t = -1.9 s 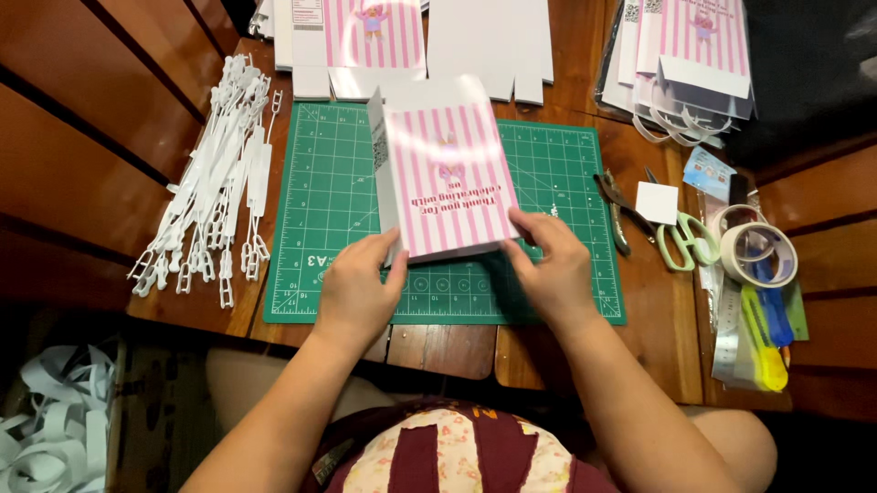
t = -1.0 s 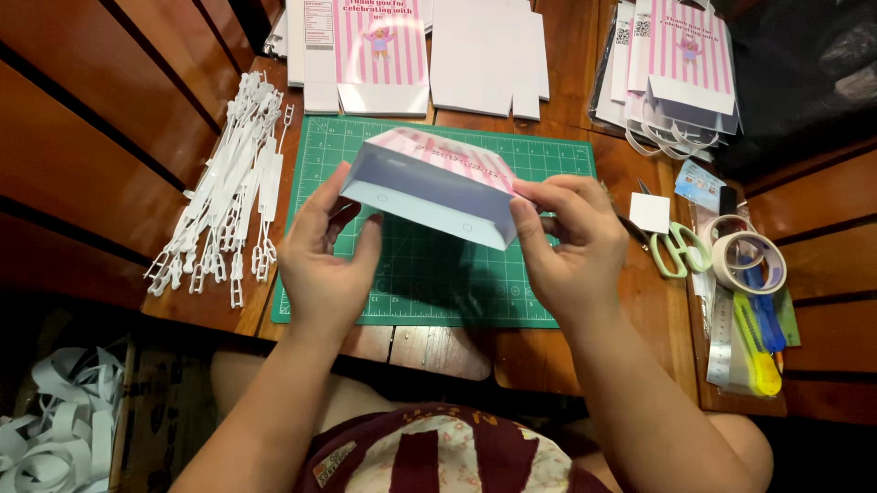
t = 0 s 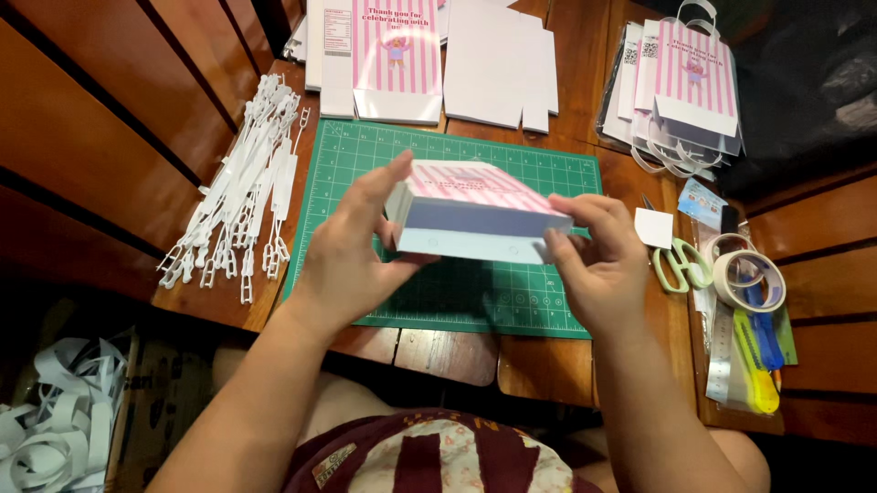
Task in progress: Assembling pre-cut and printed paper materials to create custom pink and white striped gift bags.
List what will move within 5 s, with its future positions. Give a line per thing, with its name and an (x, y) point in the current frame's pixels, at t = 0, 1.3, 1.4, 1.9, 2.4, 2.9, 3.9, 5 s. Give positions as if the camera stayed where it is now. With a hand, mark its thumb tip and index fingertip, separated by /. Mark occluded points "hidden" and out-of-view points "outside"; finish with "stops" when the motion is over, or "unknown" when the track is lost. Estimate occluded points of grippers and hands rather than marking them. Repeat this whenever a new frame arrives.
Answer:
pink striped gift bag: (477, 210) (457, 177) (454, 183) (445, 189) (452, 190) (451, 189) (459, 194) (459, 194)
left hand: (426, 248)/(402, 160) (395, 268)/(398, 210) (402, 262)/(407, 208) (387, 266)/(408, 214) (397, 262)/(416, 210) (403, 260)/(417, 206) (345, 249)/(313, 198) (244, 161)/(233, 169)
right hand: (546, 232)/(552, 200) (516, 260)/(533, 225) (507, 265)/(508, 235) (496, 269)/(489, 237) (496, 265)/(497, 227) (500, 262)/(497, 225) (524, 302)/(563, 253) (530, 326)/(530, 310)

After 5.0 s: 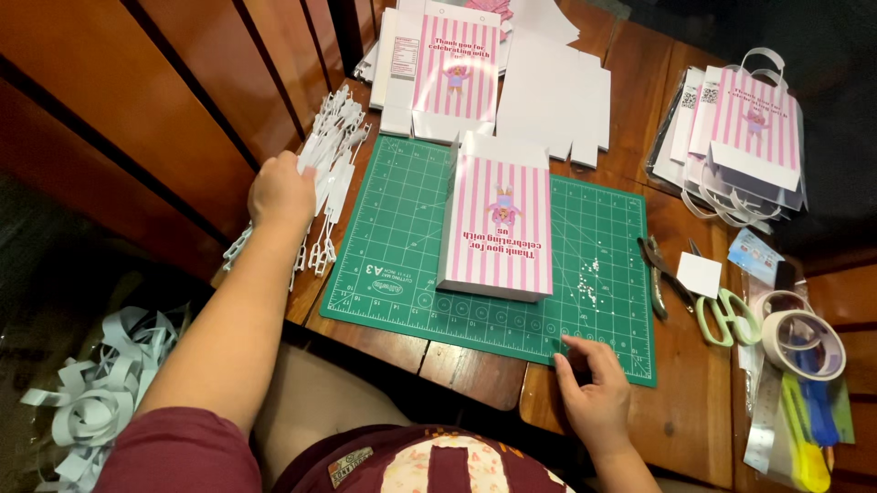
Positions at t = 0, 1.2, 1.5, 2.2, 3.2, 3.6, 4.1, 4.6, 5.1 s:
white plastic handle: hidden (583, 317) (628, 367) (780, 351) (552, 341) (544, 344) (577, 417) (556, 382) (551, 370)
white plastic handle: hidden (623, 340) (696, 341) (714, 328) stops
left hand: (308, 167)/(297, 173) (562, 354)/(564, 368) (581, 390)/(573, 408) (506, 354)/(514, 357) (548, 312)/(548, 291) (547, 336)/(538, 330) (466, 289)/(439, 258) (450, 270)/(442, 259) (522, 271)/(504, 268)
right hand: (560, 357)/(561, 341) (587, 358)/(557, 310) (672, 339)/(625, 349) (801, 317)/(781, 319) (551, 346)/(522, 335) (546, 349)/(548, 338) (564, 340)/(575, 341) (560, 290)/(567, 298) (556, 278)/(569, 285)

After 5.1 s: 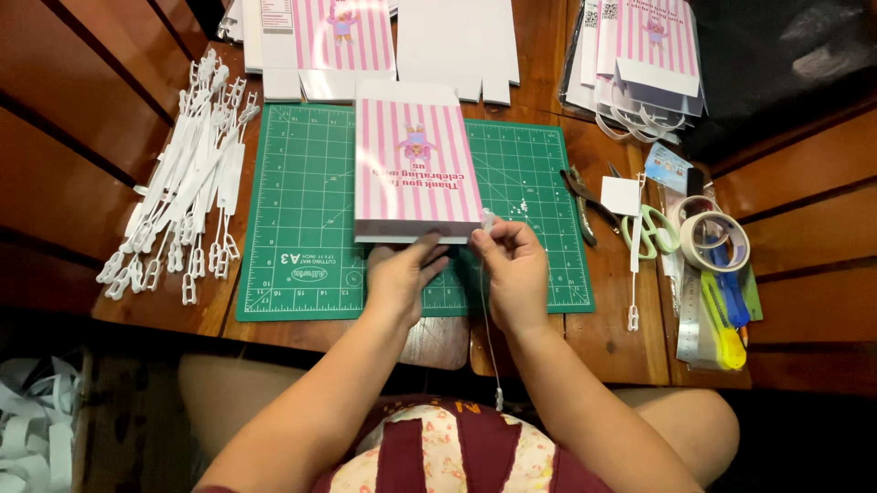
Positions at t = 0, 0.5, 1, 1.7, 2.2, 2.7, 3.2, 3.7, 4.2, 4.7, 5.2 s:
pink striped gift bag: (415, 162) (412, 162) (407, 153) (403, 139) (406, 149) (409, 143) (409, 139) (413, 145) (413, 145) (407, 149) (409, 167)
white plastic handle: (488, 322) (512, 337) (480, 333) (479, 335) (481, 337) (479, 338) (480, 338) (481, 336) (476, 329) (468, 326) (463, 323)
left hand: (441, 229)/(425, 228) (438, 230)/(437, 230) (441, 223)/(433, 220) (441, 219)/(435, 222) (446, 217)/(439, 221) (451, 227)/(442, 231) (448, 227)/(443, 233) (446, 228)/(440, 231) (452, 230)/(445, 232) (450, 227)/(445, 237) (459, 225)/(450, 228)
right hand: (478, 228)/(492, 233) (490, 252)/(500, 253) (454, 261)/(459, 264) (454, 242)/(459, 247) (453, 242)/(459, 246) (453, 240)/(450, 241) (454, 234)/(451, 242) (454, 237)/(451, 244) (454, 238)/(452, 244) (453, 239)/(450, 246) (450, 244)/(448, 256)

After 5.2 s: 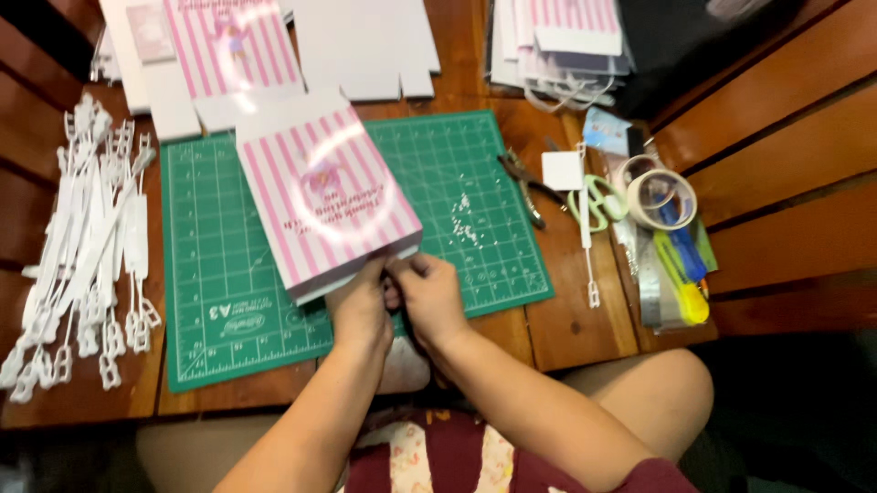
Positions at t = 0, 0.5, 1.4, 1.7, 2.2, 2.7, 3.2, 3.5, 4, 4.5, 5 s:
pink striped gift bag: (325, 192) (320, 198) (351, 189) (350, 185) (332, 174) (334, 172) (335, 171) (342, 181) (352, 192) (347, 193) (339, 192)
white plastic handle: (418, 342) (419, 340) (420, 337) (397, 346) (386, 349) (383, 350) (382, 349) (378, 351) (385, 358) (392, 365) (399, 372)
left hand: (390, 244)/(382, 248) (382, 248)/(366, 246) (323, 287)/(335, 279) (325, 289)/(338, 278) (314, 275)/(335, 275) (312, 277)/(332, 273) (316, 280)/(337, 275) (323, 278)/(335, 279) (330, 278)/(344, 284) (339, 278)/(347, 278) (332, 271)/(334, 269)
right hand: (389, 263)/(390, 275) (389, 266)/(390, 276) (391, 264)/(396, 272) (364, 282)/(369, 289) (353, 283)/(356, 293) (353, 282)/(358, 294) (354, 284)/(359, 296) (354, 285)/(358, 297) (356, 286)/(360, 302) (357, 290)/(357, 304) (345, 311)/(354, 339)

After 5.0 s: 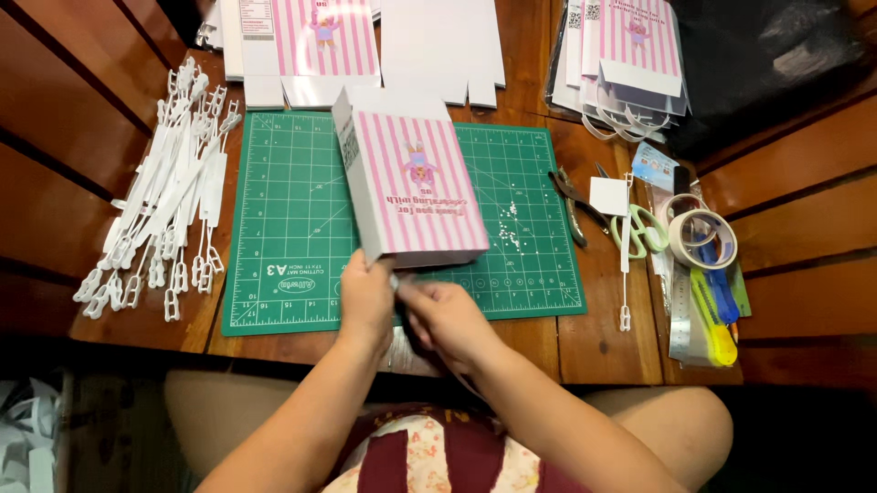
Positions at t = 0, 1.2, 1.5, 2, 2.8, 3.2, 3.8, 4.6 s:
pink striped gift bag: (410, 178) (403, 182) (408, 181) (397, 185) (388, 184) (385, 178) (362, 168) (371, 194)
white plastic handle: (441, 353) (475, 336) (478, 340) hidden hidden hidden (473, 256) (473, 265)
small white square card: (608, 196) (608, 196) (608, 196) (608, 196) (608, 193) (610, 189) (417, 169) (395, 177)
left hand: (390, 250)/(392, 248) (453, 301)/(436, 327) (422, 267)/(426, 216) (403, 263)/(416, 215) (372, 256)/(390, 210) (373, 257)/(388, 209) (357, 250)/(341, 220) (382, 270)/(405, 286)
right hand: (399, 288)/(403, 315) (448, 255)/(463, 232) (452, 260)/(467, 232) (586, 231)/(617, 215) (600, 201)/(631, 194) (628, 185)/(640, 186) (432, 174)/(432, 167) (422, 192)/(435, 177)

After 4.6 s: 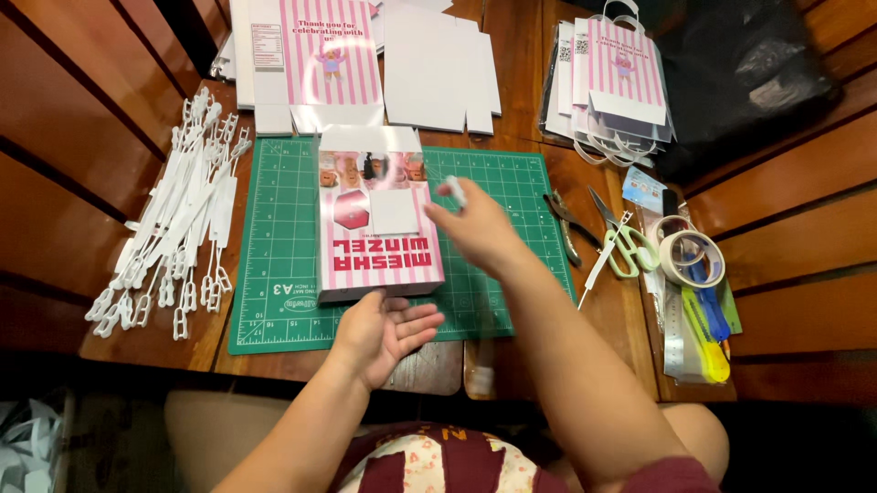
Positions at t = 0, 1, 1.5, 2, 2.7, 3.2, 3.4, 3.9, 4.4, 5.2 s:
pink striped gift bag: (377, 214) (378, 213) (378, 213) (375, 212) (385, 202) (388, 203) (388, 202) (389, 201) (383, 196) (387, 192)
white plastic handle: (474, 281) (489, 286) (496, 288) (448, 280) (471, 267) (492, 379) (477, 354) (454, 350) stops
white plastic handle: (600, 263) (618, 223) (617, 243) stops
left hand: (386, 286)/(408, 302) (391, 302)/(400, 308) (382, 283)/(409, 296) (407, 296)/(428, 326) (414, 260)/(411, 259) (415, 262)/(415, 258) (417, 264)/(414, 260) (422, 264)/(411, 262) stops
right hand: (426, 211)/(438, 198) (606, 254)/(615, 243) (463, 304)/(485, 284) (436, 283)/(443, 289) (447, 262)/(456, 259) (459, 307)/(447, 290) (448, 300)/(447, 283) (439, 292)/(443, 294) (434, 287)/(439, 290) (429, 279)/(429, 281)

